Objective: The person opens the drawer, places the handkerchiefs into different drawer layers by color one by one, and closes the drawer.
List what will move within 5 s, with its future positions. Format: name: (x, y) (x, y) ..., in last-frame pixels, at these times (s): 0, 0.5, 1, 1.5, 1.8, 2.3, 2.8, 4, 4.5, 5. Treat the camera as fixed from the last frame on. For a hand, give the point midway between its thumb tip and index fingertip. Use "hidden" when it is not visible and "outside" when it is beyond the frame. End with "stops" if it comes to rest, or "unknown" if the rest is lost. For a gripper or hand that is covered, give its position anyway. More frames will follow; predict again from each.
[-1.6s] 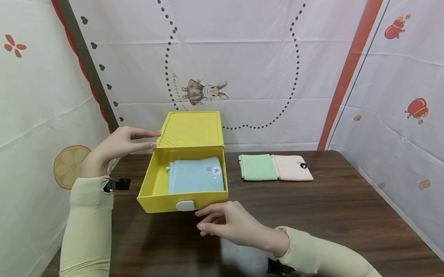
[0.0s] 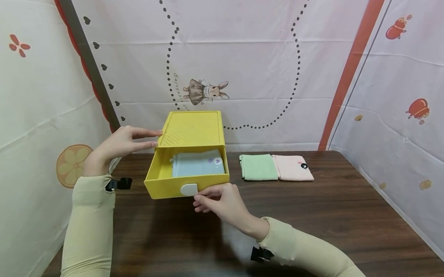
yellow plastic drawer with white handle: (188, 178) (188, 171) (189, 165) (190, 162) (190, 160) (190, 158) stops
right hand: (190, 200) (191, 190) (191, 181) (191, 174) (191, 169) (192, 166) (192, 164) (191, 172) (195, 178) (196, 182)

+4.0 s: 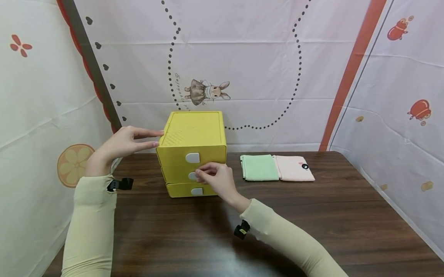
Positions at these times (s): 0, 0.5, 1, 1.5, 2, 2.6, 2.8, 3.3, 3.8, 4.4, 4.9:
yellow plastic drawer with white handle: (192, 175) (192, 175) (193, 174) (193, 174) (193, 174) (193, 176) (193, 177) (192, 180) (192, 184) (192, 188) (192, 190)
right hand: (193, 172) (196, 178) (197, 182) (195, 182) (195, 181) (195, 184) (195, 186) (196, 191) (195, 198) (195, 206) (195, 211)

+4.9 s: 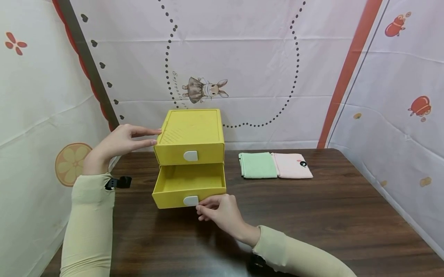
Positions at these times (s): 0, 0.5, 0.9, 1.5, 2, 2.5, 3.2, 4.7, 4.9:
right hand: (193, 209) (191, 215) (190, 218) (191, 221) (192, 224) (192, 225) (193, 226) (234, 205) (238, 200)

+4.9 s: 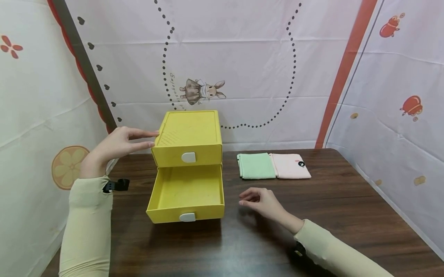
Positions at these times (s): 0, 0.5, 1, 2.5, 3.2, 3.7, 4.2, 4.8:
right hand: (237, 200) (246, 190) (255, 181) (290, 167) (300, 165) stops

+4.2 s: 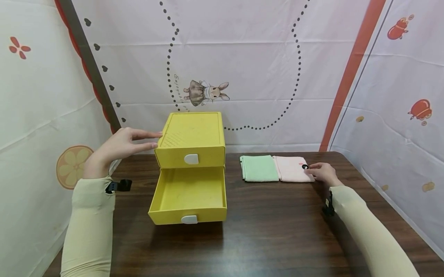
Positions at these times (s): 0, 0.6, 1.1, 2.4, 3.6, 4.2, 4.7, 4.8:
folded pink handkerchief: (293, 169) (294, 169) (294, 169) (295, 167) (299, 165) stops
right hand: (306, 170) (306, 171) (305, 169) (306, 163) (312, 161) (316, 161) stops

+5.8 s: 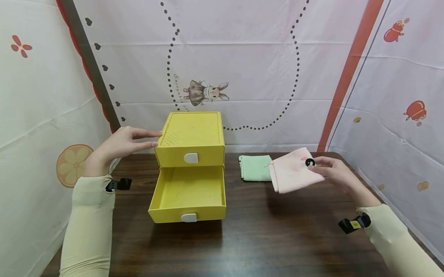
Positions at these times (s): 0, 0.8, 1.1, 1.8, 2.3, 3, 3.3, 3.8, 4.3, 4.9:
folded pink handkerchief: (295, 172) (289, 175) (288, 175) (274, 172) (265, 171) (248, 168) (240, 167) (227, 170) (216, 172) (198, 175)
right hand: (306, 166) (299, 167) (295, 166) (279, 162) (271, 161) (255, 156) (248, 156) (232, 159) (219, 161) (202, 163)

